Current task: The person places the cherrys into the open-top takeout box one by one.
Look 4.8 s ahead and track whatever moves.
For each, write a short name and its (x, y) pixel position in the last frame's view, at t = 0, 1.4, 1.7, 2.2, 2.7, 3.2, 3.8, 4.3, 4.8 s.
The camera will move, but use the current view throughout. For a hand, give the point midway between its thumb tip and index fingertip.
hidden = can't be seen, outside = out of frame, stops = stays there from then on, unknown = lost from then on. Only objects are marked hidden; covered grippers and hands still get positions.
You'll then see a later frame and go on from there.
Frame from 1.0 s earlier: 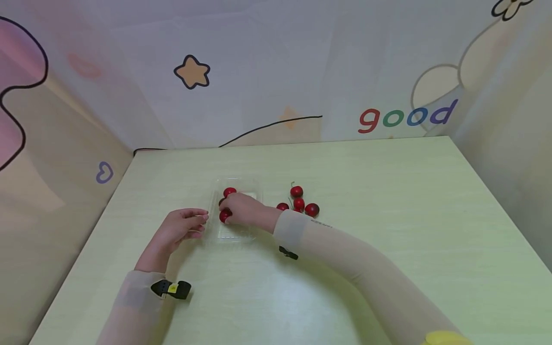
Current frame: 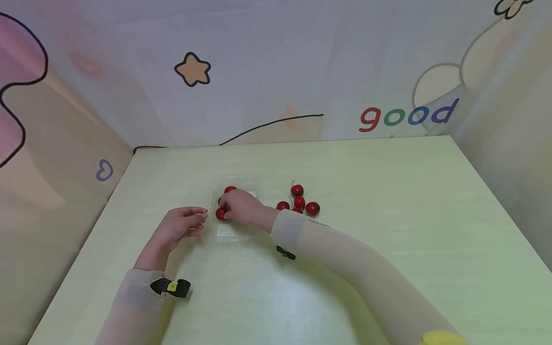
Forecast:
right hand: (228, 211) (240, 203) (252, 197) (277, 192) (298, 196) (312, 199) (316, 204) stops

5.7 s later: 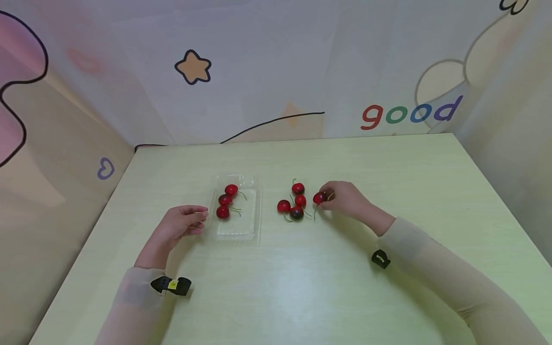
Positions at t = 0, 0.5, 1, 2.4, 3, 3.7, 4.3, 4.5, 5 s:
red cherry: (319, 197) (318, 190) (311, 185) (279, 181) (265, 182) (244, 193) (230, 207) (230, 210) (229, 219)
right hand: (320, 198) (320, 190) (313, 186) (283, 181) (270, 183) (249, 193) (238, 206) (237, 208) (234, 217)

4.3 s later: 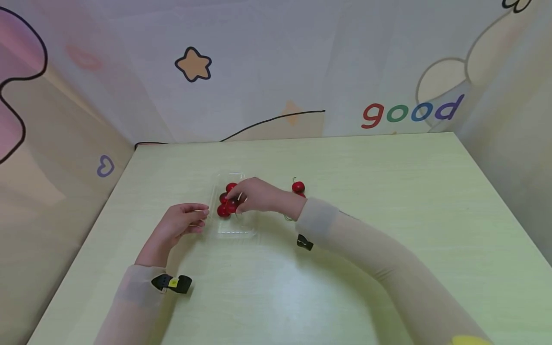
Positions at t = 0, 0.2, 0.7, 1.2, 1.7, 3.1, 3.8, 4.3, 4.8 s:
red cherry: (230, 205) (230, 209) (229, 217) (226, 223) (224, 226) (220, 228) stops
right hand: (238, 204) (237, 206) (234, 215) (231, 221) (229, 223) (228, 223) (242, 197) (282, 179) (301, 181)

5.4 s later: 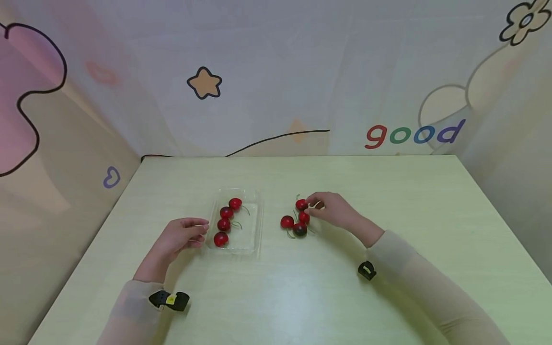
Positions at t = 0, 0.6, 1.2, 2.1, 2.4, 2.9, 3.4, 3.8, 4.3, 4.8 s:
red cherry: (304, 218) (304, 218) (303, 217) (303, 206) (299, 203) (292, 199) (283, 195) (273, 195) (260, 196) (249, 196)
right hand: (307, 206) (306, 211) (303, 214) (304, 205) (300, 202) (295, 198) (285, 195) (276, 194) (263, 196) (254, 196)

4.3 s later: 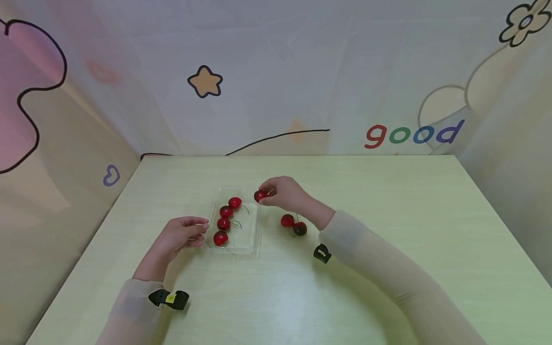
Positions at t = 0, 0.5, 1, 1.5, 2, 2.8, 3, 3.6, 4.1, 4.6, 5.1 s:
red cherry: (260, 196) (249, 195) (241, 197) (241, 201) (239, 205) (238, 208) stops
right hand: (263, 195) (254, 195) (246, 197) (245, 202) (245, 205) (247, 208) (247, 208) (246, 209) (246, 207) (242, 196) (254, 193)

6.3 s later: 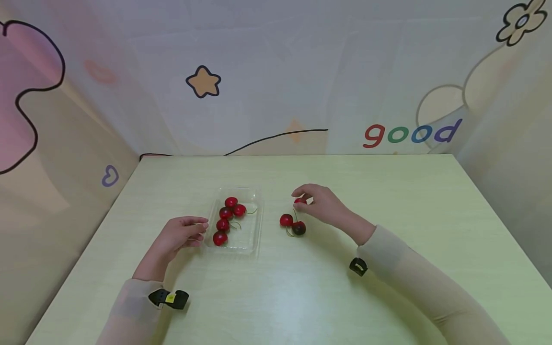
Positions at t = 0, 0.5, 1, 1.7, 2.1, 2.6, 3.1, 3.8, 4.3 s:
red cherry: (300, 202) (300, 202) (300, 202) (301, 204) (300, 203) (299, 197) (296, 193) (287, 190) (274, 190)
right hand: (295, 200) (304, 202) (304, 199) (303, 201) (303, 201) (301, 197) (298, 194) (289, 192) (277, 191)

